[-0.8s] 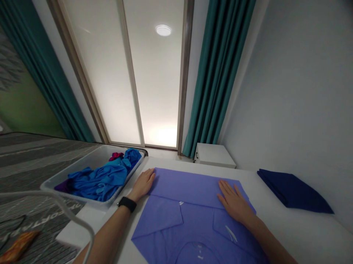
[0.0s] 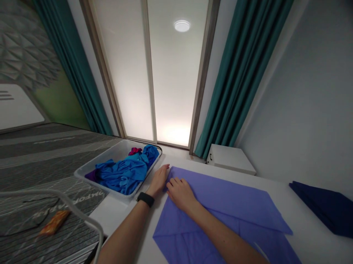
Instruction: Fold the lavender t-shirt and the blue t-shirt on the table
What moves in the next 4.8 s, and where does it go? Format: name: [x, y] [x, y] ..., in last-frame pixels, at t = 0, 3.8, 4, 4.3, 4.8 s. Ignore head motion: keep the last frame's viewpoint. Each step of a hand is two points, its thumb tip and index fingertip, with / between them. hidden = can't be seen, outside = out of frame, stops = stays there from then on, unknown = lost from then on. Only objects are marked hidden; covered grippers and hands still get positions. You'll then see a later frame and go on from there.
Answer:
right hand: [169, 191]/[168, 189] [185, 173]/[186, 166] stops

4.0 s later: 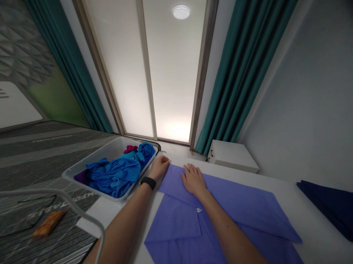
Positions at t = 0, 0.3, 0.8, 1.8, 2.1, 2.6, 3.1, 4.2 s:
lavender t-shirt: [217, 218] [217, 218] [217, 219] [213, 225] stops
left hand: [169, 162]/[169, 161] [171, 164]/[173, 163] [170, 162]/[173, 161] [183, 178]/[182, 168] [182, 178]/[182, 168] [199, 198]/[201, 182] [196, 198]/[200, 182] [196, 197]/[200, 183]
right hand: [183, 174]/[185, 166] [183, 173]/[185, 166] [183, 174]/[184, 166] [239, 195]/[241, 184] [243, 195]/[245, 184] [267, 197]/[263, 188] [282, 197]/[270, 190] [274, 193]/[271, 197]

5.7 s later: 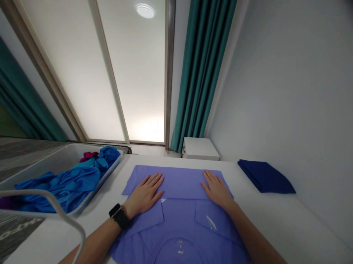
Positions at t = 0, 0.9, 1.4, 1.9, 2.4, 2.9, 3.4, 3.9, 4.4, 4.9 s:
lavender t-shirt: [178, 213] [178, 213] [178, 213] [178, 213] [178, 213] [178, 213] [178, 213] [179, 207] [179, 207] [180, 202]
left hand: [162, 193]/[165, 178] [176, 183]/[179, 172] [176, 180]/[178, 170] [147, 173]/[147, 165] [163, 183]/[166, 171] [164, 184]/[167, 173] [161, 179]/[164, 170] [143, 165]/[146, 167] [140, 168]/[143, 168] [143, 163]/[145, 164]
right hand: [202, 183]/[204, 173] [181, 181]/[183, 170] [182, 181]/[182, 171] [181, 182]/[183, 171] [181, 181]/[183, 171] [190, 178]/[193, 169] [211, 176]/[209, 169] [214, 172]/[210, 171] [213, 173]/[211, 173] [212, 168]/[210, 168]

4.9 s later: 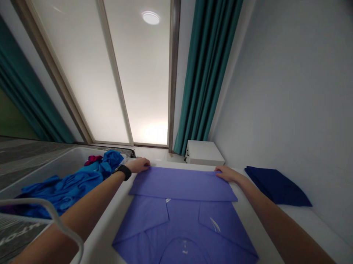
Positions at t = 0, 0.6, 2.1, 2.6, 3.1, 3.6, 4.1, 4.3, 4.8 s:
lavender t-shirt: [184, 211] [182, 201] [182, 213] [182, 217] [182, 209] [182, 213] stops
left hand: [147, 168]/[148, 169] [150, 160]/[151, 162] [122, 227]/[127, 222] [120, 227]/[124, 223] [123, 221]/[128, 216] [120, 223]/[125, 219] [125, 224]/[131, 218] [156, 216]/[162, 198] [180, 213]/[180, 194]
right hand: [217, 175]/[216, 175] [215, 166]/[213, 167] [242, 233]/[237, 228] [247, 251]/[239, 248] [243, 230]/[235, 226] [246, 240]/[236, 237] [239, 232]/[232, 231] [211, 214]/[206, 200] [185, 212]/[188, 194]

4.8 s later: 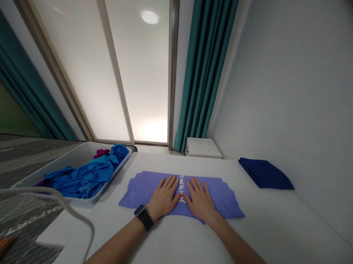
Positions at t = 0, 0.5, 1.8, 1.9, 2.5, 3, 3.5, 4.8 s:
lavender t-shirt: [181, 194] [181, 194] [181, 194] [181, 194] [181, 194] [182, 194] [182, 194] [182, 168]
left hand: [180, 194]/[180, 180] [174, 190]/[172, 178] [177, 191]/[177, 178] [177, 190]/[177, 178] [152, 180]/[153, 171] [149, 174]/[154, 171] [149, 176]/[149, 175] [147, 174]/[151, 173]
right hand: [184, 194]/[187, 181] [186, 193]/[190, 180] [200, 188]/[205, 177] [205, 185]/[210, 177] [207, 184]/[210, 175] [213, 180]/[209, 175] [215, 181]/[213, 180] [221, 181]/[215, 178]

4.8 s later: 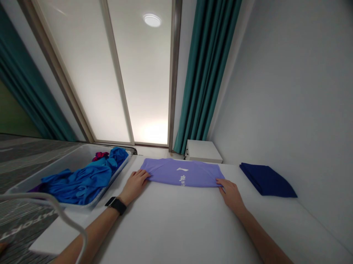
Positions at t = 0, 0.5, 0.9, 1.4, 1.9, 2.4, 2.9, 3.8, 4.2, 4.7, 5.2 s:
lavender t-shirt: [182, 173] [181, 186] [181, 188] [181, 190] [183, 204] [198, 203] [202, 202] stops
left hand: [146, 179]/[151, 177] [141, 195]/[145, 192] [171, 191]/[173, 177] [180, 188]/[179, 177] [180, 202]/[180, 187] [184, 199]/[182, 186] [163, 198]/[165, 183] [141, 210]/[144, 210] [140, 211]/[144, 213] [140, 210]/[143, 214] [147, 193]/[151, 191]
right hand: [221, 187]/[215, 183] [227, 204]/[219, 197] [198, 188]/[198, 179] [185, 187]/[187, 176] [186, 201]/[188, 187] [200, 201]/[201, 187] [195, 198]/[195, 184] [158, 186]/[154, 182] [158, 180]/[156, 180] [157, 181]/[156, 179] [177, 172]/[174, 173]

